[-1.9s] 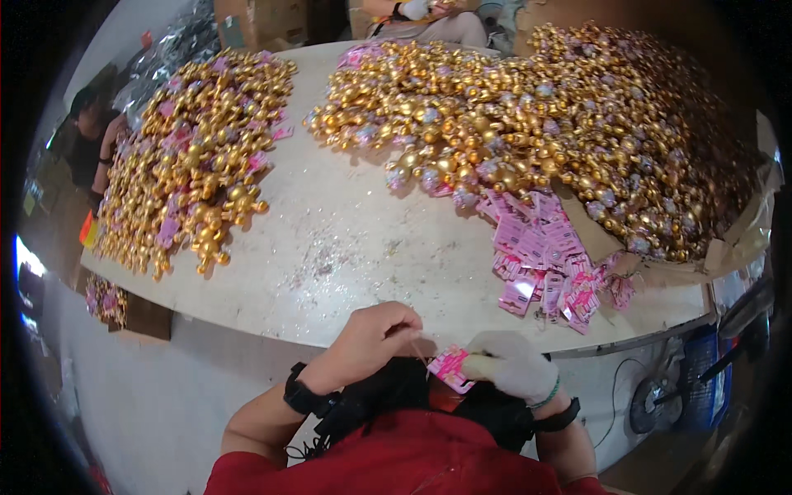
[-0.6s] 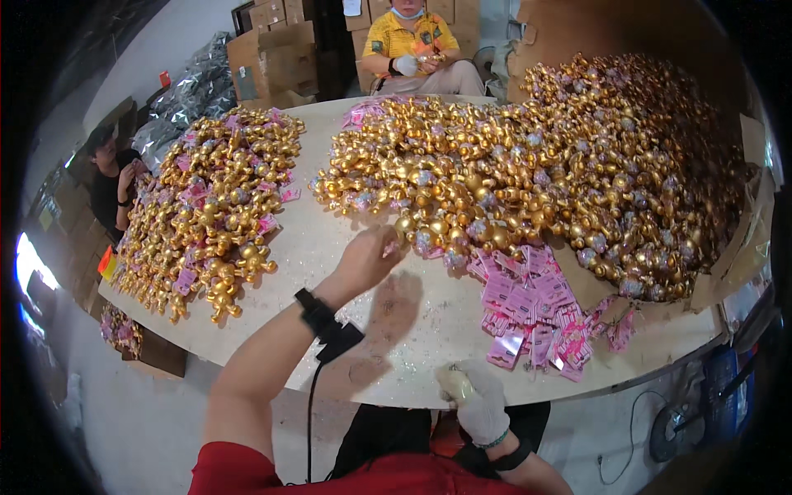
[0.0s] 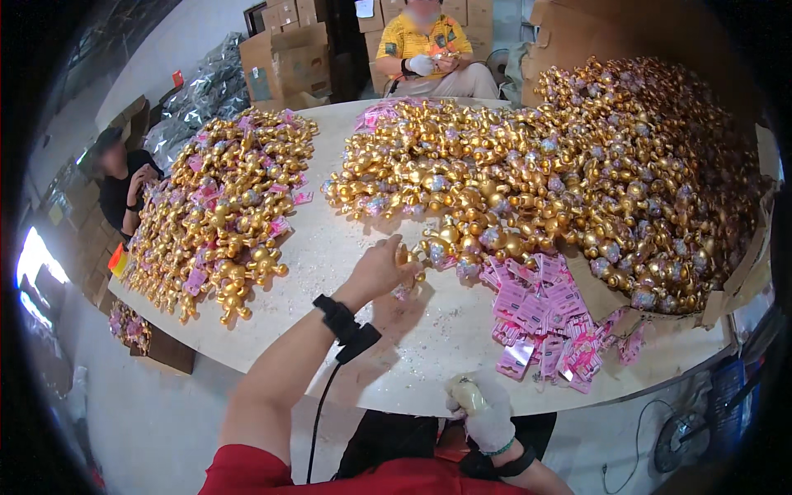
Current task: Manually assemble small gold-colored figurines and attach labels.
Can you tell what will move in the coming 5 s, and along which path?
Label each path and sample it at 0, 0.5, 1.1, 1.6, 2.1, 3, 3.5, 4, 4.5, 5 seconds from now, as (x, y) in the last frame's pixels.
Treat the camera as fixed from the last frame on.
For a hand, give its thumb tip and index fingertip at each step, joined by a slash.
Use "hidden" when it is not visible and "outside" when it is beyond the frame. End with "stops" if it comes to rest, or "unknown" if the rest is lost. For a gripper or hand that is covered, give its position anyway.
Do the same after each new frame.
gold figurine with glittery cap: (407, 267) (394, 276) (419, 358) (398, 369) (406, 377) (409, 383) (409, 378) (401, 365) (402, 372) (407, 378)
left hand: (417, 273)/(400, 239) (406, 272)/(384, 252) (405, 326)/(404, 324) (364, 330)/(397, 342) (371, 341)/(406, 348) (383, 355)/(410, 360) (387, 353)/(412, 355) (375, 336)/(400, 341) (374, 344)/(401, 345) (378, 348)/(409, 354)
right hand: (459, 389)/(453, 388) (464, 385)/(454, 382) (446, 396)/(440, 394) (445, 413)/(448, 400) (446, 417)/(451, 399) (447, 411)/(446, 402) (445, 402)/(436, 404) (450, 403)/(451, 384) (440, 409)/(446, 399) (441, 414)/(444, 409)

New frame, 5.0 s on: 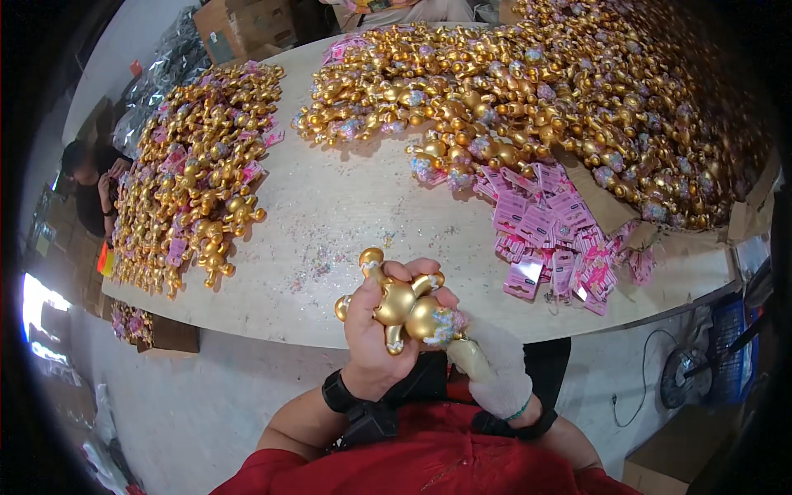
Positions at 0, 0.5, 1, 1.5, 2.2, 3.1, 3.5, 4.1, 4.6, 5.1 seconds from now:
gold figurine with glittery cap: (405, 308) (406, 317) (424, 317) (400, 322) (405, 338) (404, 310) (412, 322) (395, 312) (383, 312) (398, 320)
pink label tag: hidden hidden (478, 393) (472, 400) (464, 409) hidden hidden hidden hidden hidden
left hand: (367, 277)/(403, 280) (379, 290)/(414, 293) (417, 293)/(439, 287) (398, 307)/(414, 299) (404, 325)/(423, 321) (381, 284)/(409, 287) (397, 303)/(422, 300) (369, 286)/(399, 289) (338, 285)/(379, 282) (358, 302)/(400, 292)
right hand: (450, 348)/(452, 341) (449, 350)/(448, 335) (475, 338)/(467, 332) (447, 347)/(441, 334) (443, 363)/(436, 356) (447, 341)/(443, 321) (444, 351)/(432, 342) (438, 350)/(436, 344) (442, 352)/(443, 335) (444, 354)/(458, 347)

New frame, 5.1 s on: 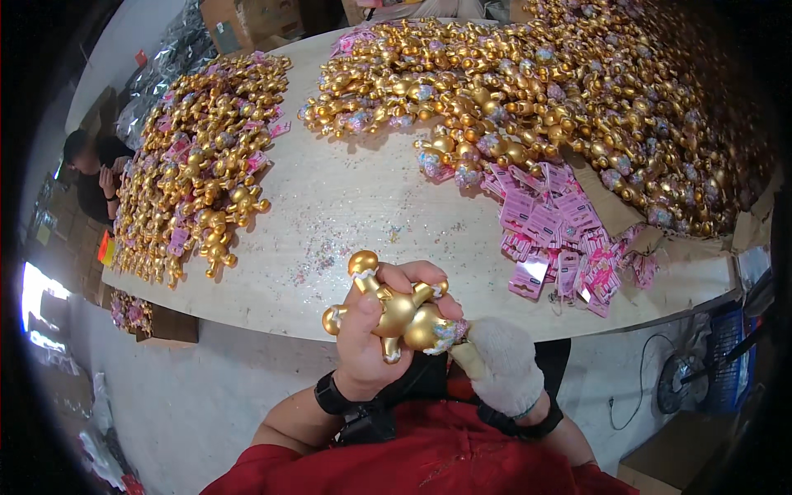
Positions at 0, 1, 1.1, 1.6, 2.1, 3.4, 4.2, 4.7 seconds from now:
gold figurine with glittery cap: (403, 317) (410, 338) (410, 333) (367, 270) (364, 283) hidden hidden hidden
pink label tag: hidden (473, 399) (474, 399) (458, 350) (393, 328) hidden hidden hidden
gold figurine with glittery cap: (436, 153) (436, 153) (436, 153) (436, 153) (436, 153) (437, 156) (409, 188) (375, 173)
gold figurine with glittery cap: (468, 163) (468, 163) (468, 163) (468, 163) (468, 163) (468, 163) (455, 188) (450, 189)
pink label tag: (443, 173) (443, 173) (443, 173) (443, 173) hidden hidden (414, 207) (412, 206)
left hand: (363, 297)/(406, 288) (411, 340)/(428, 326) (408, 324)/(427, 316) (331, 241)/(363, 239) (368, 272)/(369, 247) (432, 181)/(429, 150) (402, 219)/(388, 185) (377, 196)/(366, 163)
right hand: (447, 351)/(462, 345) (443, 354)/(440, 357) (441, 353)/(438, 358) (460, 285)/(435, 294) (488, 285)/(476, 292) (456, 327)/(452, 318) stops

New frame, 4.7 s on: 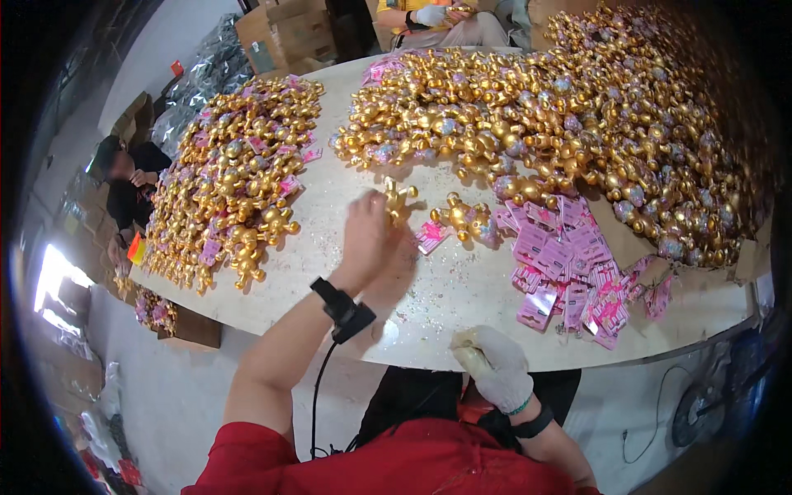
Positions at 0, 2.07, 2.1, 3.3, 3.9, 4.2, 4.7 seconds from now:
gold figurine with glittery cap: (395, 205) (347, 219) (347, 219) (397, 211) (387, 300) (395, 302) (401, 310)
left hand: (399, 225)/(388, 194) (438, 359)/(429, 351) (444, 366)/(435, 357) (409, 223)/(404, 203) (364, 269)/(393, 262) (365, 274)/(395, 269) (381, 289)/(398, 273)
right hand: (463, 353)/(460, 344) (412, 375)/(431, 309) (412, 373)/(430, 312) (448, 344)/(450, 336) (443, 354)/(445, 342) (445, 358)/(449, 342) (444, 361)/(451, 351)

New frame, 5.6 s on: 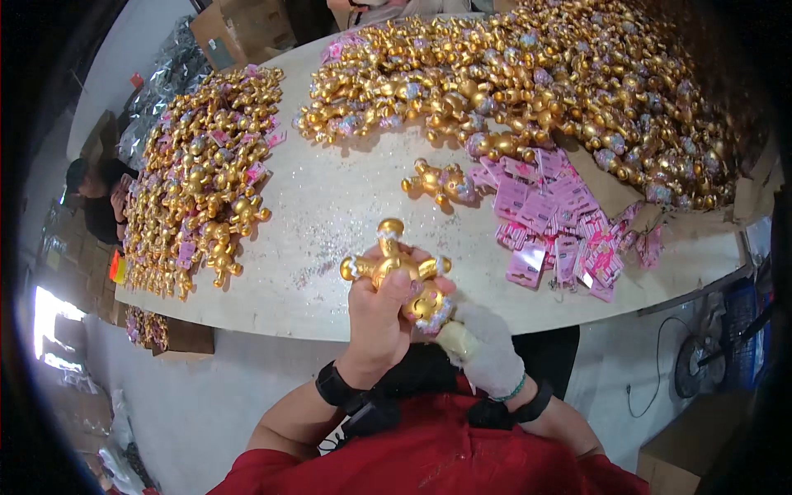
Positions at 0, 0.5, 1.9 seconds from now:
pink label tag: (471, 385) (484, 358) hidden
left hand: (401, 270)/(406, 250) (371, 243)/(405, 237) (411, 197)/(414, 172)
right hand: (439, 330)/(438, 331) (494, 273)/(447, 309) (466, 302)/(461, 295)

